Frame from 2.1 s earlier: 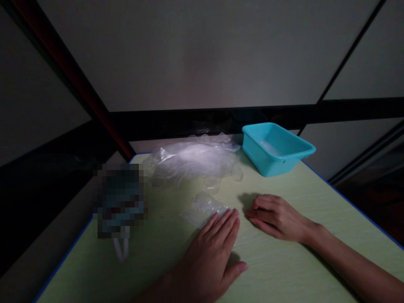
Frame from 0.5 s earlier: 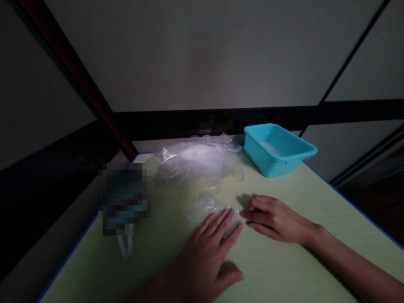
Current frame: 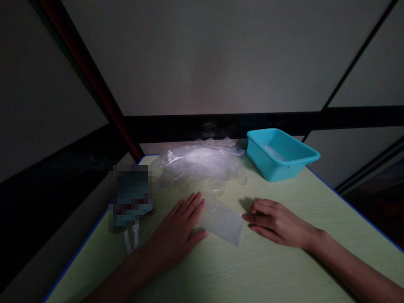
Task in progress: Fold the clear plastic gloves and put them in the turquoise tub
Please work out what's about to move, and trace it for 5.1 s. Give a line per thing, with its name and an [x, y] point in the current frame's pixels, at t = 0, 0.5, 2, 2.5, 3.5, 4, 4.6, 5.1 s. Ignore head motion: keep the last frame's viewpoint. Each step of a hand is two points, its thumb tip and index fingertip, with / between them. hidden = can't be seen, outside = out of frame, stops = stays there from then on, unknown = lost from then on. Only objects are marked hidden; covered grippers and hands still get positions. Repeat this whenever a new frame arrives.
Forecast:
left hand: [204, 232]/[207, 203] [190, 225]/[195, 196] unknown
right hand: [253, 229]/[242, 221] [250, 226]/[245, 227] [258, 251]/[243, 246] [256, 249]/[242, 247] [255, 254]/[242, 250] [255, 252]/[245, 252] [252, 244]/[252, 245] [250, 245]/[250, 249]

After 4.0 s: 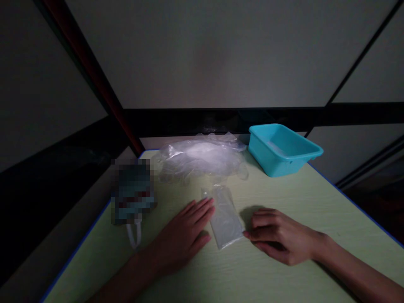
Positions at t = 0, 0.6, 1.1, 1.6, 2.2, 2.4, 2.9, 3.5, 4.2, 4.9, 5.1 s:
clear plastic glove: [223, 217] [224, 217] [223, 216] [222, 215] [224, 217] [224, 210] [223, 201] [221, 201] [215, 204] [217, 206] [217, 207]
left hand: [207, 235]/[218, 211] [212, 247]/[225, 242] [217, 254]/[227, 252] [216, 255]/[226, 251] [211, 236]/[222, 227] [207, 229]/[217, 213] [213, 213]/[204, 185] [210, 211]/[198, 182] [210, 211]/[201, 185] [211, 218]/[214, 193] [214, 220]/[220, 195]
right hand: [256, 245]/[247, 244] [253, 236]/[254, 238] [251, 238]/[251, 242] [248, 237]/[251, 240] [246, 233]/[237, 230] [245, 220]/[239, 222] [225, 187]/[228, 191] [225, 197]/[226, 188] [212, 236]/[206, 196] [215, 233]/[213, 192] [216, 236]/[214, 194]

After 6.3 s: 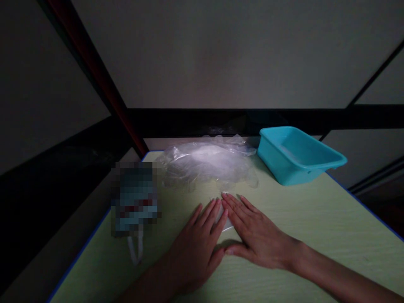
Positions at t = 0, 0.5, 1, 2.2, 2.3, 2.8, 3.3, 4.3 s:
clear plastic glove: [226, 216] [228, 215] [228, 214] [231, 222] [232, 220] [223, 219] [224, 233] [228, 238]
left hand: [223, 248]/[231, 215] [217, 244]/[222, 204] [213, 237]/[220, 206] [221, 228]/[217, 233] [221, 228]/[217, 232] unknown
right hand: [225, 257]/[221, 206] [240, 236]/[231, 211] [243, 225]/[237, 224] [235, 219]/[228, 211] [236, 215]/[230, 207] [234, 256]/[217, 244] [248, 223]/[234, 191] [239, 237]/[221, 219]

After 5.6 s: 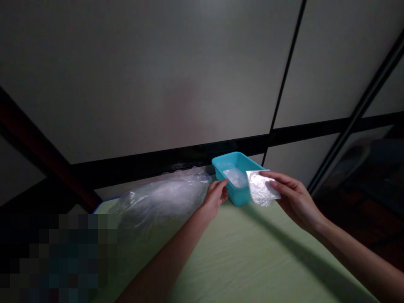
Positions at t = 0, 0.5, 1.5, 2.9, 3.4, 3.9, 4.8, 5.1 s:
clear plastic glove: [263, 188] [273, 176] [193, 270] [232, 187] stops
turquoise plastic tub: [239, 178] [241, 183] outside [220, 225] [239, 190] [239, 186] [235, 191] [235, 191]
left hand: [226, 179]/[227, 178] [222, 185]/[224, 183] [168, 252]/[180, 249] [194, 209]/[201, 204] unknown
right hand: [268, 181]/[261, 175] [279, 172]/[272, 164] [236, 278]/[190, 284] [237, 184]/[230, 182] [257, 173]/[253, 171] [259, 171]/[256, 170] [178, 199]/[177, 190] [181, 185]/[177, 175]

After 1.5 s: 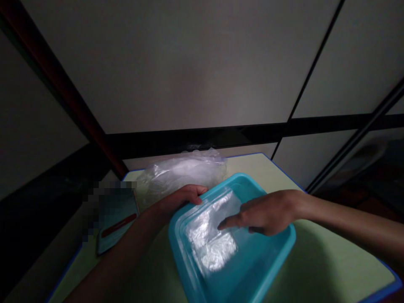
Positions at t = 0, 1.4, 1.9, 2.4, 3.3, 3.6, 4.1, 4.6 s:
clear plastic glove: [213, 227] [249, 167] stops
turquoise plastic tub: [232, 240] [244, 190] [256, 169] stops
left hand: [202, 205]/[211, 204] [218, 178]/[224, 176] unknown
right hand: [256, 230]/[218, 231] [259, 160]/[251, 159] [275, 155]/[269, 154] [276, 154]/[271, 154] [197, 174]/[195, 166] [200, 162]/[196, 153] [187, 176]/[186, 171] [181, 164]/[180, 160]

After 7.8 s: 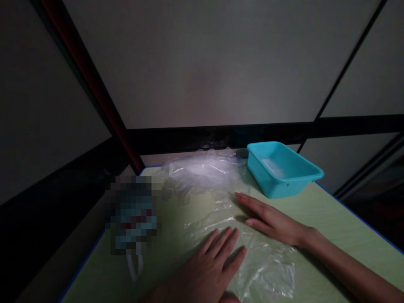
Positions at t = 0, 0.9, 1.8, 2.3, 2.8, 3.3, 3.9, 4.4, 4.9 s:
clear plastic glove: [246, 251] [246, 251] [245, 256] [244, 257] [246, 255] [248, 254] [243, 255] [232, 260] [227, 260]
left hand: outside/[250, 255] [232, 257]/[234, 222] [210, 260]/[213, 222] [209, 260]/[212, 222] [224, 256]/[218, 216] [246, 241]/[235, 208] [211, 250]/[208, 217] [205, 247]/[199, 213] [206, 246]/[199, 213]
right hand: [247, 225]/[236, 198] [238, 235]/[225, 209] unknown

